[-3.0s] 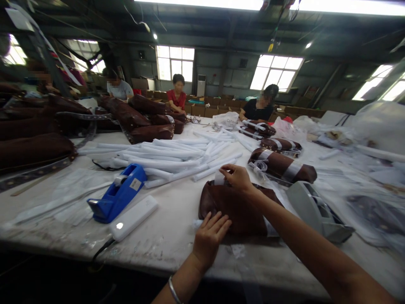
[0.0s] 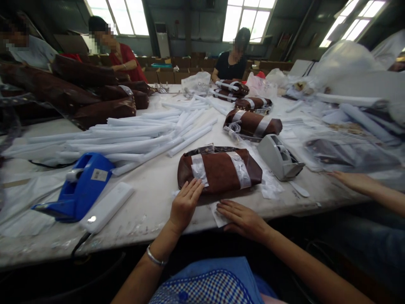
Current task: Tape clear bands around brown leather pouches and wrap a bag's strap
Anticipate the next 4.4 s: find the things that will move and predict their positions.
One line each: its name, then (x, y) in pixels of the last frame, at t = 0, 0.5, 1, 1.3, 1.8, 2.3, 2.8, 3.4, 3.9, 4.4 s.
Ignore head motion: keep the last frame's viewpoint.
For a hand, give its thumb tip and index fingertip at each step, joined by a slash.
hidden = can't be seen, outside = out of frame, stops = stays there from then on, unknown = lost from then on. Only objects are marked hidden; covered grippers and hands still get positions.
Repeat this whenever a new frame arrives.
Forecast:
left hand: (194, 194)/(205, 184) (197, 193)/(207, 181) (198, 198)/(207, 189) (200, 200)/(207, 190) (199, 199)/(205, 193) (196, 201)/(203, 194) (196, 200)/(205, 188) stops
right hand: (226, 229)/(218, 211) (219, 220)/(209, 220) (218, 214)/(208, 214) (215, 200)/(206, 200) (213, 194)/(204, 194) (204, 185)/(202, 185) (215, 177)/(213, 173) (290, 152)/(289, 156) (313, 167)/(310, 166) (301, 173)/(298, 179)

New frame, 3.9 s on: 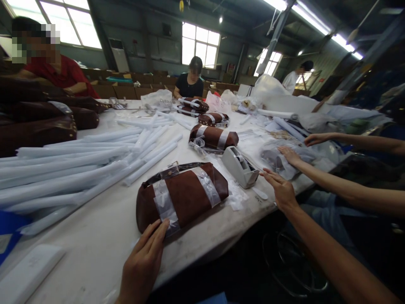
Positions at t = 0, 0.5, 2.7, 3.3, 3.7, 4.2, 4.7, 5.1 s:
brown leather pouch with clear bands: (182, 198) (182, 200) (178, 200) (178, 201) (174, 198) (173, 200) (174, 201) (177, 199)
right hand: (263, 175)/(261, 174) (257, 180)/(256, 186) unknown

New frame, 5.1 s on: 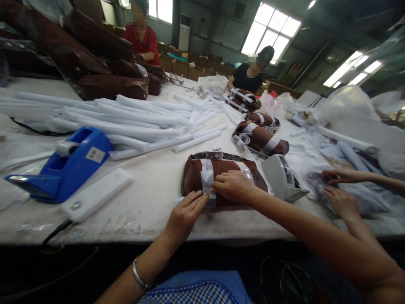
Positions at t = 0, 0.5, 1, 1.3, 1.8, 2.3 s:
brown leather pouch with clear bands: (223, 180) (222, 181) (224, 183) (223, 181) (229, 182) (233, 187)
clear plastic band: (208, 179) (208, 178) (209, 183) (213, 179) (208, 182) (199, 180)
left hand: (197, 205)/(209, 197) (199, 206)/(210, 200) (199, 206)/(211, 200) (208, 197)/(216, 188) (202, 180)/(195, 163) (185, 161)/(181, 148)
right hand: (211, 189)/(218, 188) (212, 187)/(216, 185) (212, 148)/(217, 147) (244, 170)/(243, 160) (255, 172)/(253, 170) (291, 197)/(265, 180)

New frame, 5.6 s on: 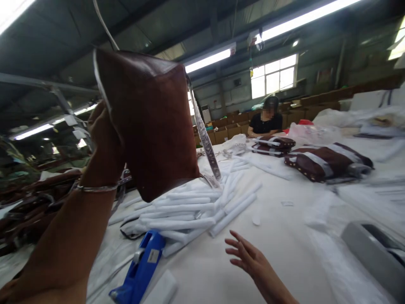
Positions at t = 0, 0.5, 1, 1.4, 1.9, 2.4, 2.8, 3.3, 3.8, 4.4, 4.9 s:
brown leather bag with studded strap: hidden hidden (178, 276) outside outside outside outside outside outside outside outside
right hand: (241, 241)/(231, 232) (306, 262)/(285, 261) (294, 268)/(291, 259) (279, 257)/(276, 246) (250, 274)/(242, 263) (207, 252)/(196, 237) (213, 251)/(213, 244) (207, 264)/(208, 260) (213, 261)/(216, 257) (316, 259)/(310, 246) (304, 257)/(304, 249)

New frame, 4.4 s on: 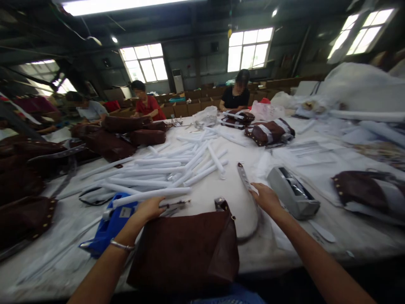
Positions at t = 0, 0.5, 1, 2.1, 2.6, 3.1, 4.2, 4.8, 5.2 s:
brown leather bag with studded strap: (187, 252) (192, 255) (196, 256) (199, 250) (200, 254) (201, 253) stops
left hand: (167, 209)/(167, 201) (233, 217)/(228, 199) (236, 223)/(233, 205) (214, 200)/(211, 204) (210, 204)/(209, 209) (209, 188)/(211, 190) (216, 200)/(215, 193) (216, 196)/(214, 192) (218, 201)/(216, 199)
right hand: (252, 190)/(250, 184) (245, 191)/(246, 188) (279, 117)/(280, 112) (230, 176)/(222, 172) (229, 179)/(231, 179) (216, 191)/(215, 192) (221, 195)/(215, 193) (219, 201)/(212, 201) (220, 195)/(214, 194)

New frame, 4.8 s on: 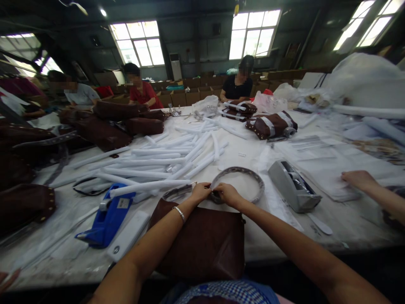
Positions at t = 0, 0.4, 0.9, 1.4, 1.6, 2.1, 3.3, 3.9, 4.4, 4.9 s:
right hand: (219, 193)/(211, 193) (220, 187)/(214, 186) (220, 189)/(222, 190) (219, 192)/(214, 193) (219, 190)/(218, 189) (219, 191)/(214, 191) (217, 191)/(223, 195) (218, 190)/(214, 191) (219, 189)/(221, 191) (215, 189)/(219, 190)

